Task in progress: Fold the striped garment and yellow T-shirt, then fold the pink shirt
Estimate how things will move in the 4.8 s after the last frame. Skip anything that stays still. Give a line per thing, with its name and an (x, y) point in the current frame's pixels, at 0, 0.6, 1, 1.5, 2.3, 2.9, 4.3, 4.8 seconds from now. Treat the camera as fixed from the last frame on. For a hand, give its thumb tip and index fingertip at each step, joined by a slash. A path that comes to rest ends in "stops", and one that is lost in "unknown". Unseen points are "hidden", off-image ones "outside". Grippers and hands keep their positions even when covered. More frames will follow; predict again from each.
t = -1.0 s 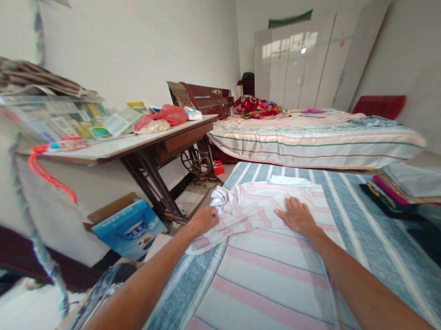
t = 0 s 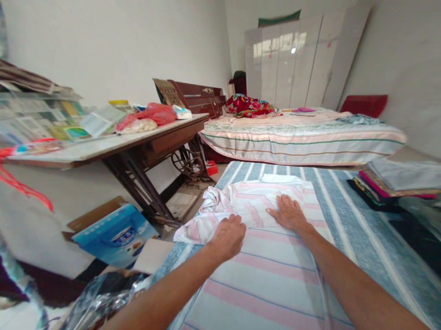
pink and white striped shirt: (262, 246) (259, 243) (260, 240) (263, 241) (263, 242) (258, 246) (262, 250) (269, 257)
left hand: (241, 238)/(241, 235) (239, 226)/(237, 229) (230, 213)/(227, 213) (230, 210)/(227, 212) (199, 225)/(195, 225) (226, 217)/(228, 217) unknown

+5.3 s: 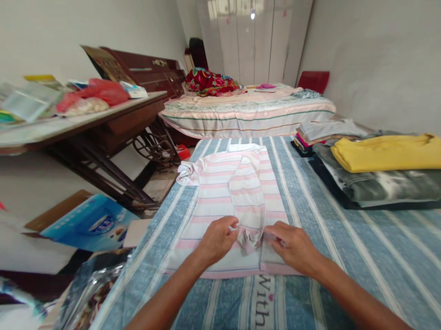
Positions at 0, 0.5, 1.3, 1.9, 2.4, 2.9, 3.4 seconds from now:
left hand: (236, 233)/(240, 227) (241, 247)/(248, 238) (242, 234)/(243, 224) (244, 231)/(245, 215) (244, 241)/(241, 222) (241, 247)/(241, 225) (239, 245)/(240, 228)
right hand: (273, 240)/(262, 235) (259, 241)/(252, 245) (260, 228)/(253, 219) (265, 230)/(257, 229) (266, 264)/(260, 264) (265, 273)/(261, 270) (265, 250)/(262, 230)

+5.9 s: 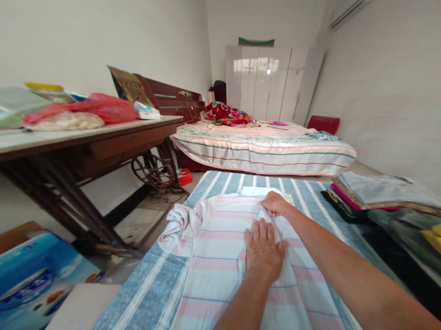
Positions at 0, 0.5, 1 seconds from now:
right hand: (259, 204)/(264, 210) (260, 202)/(262, 204) (266, 196)/(262, 194)

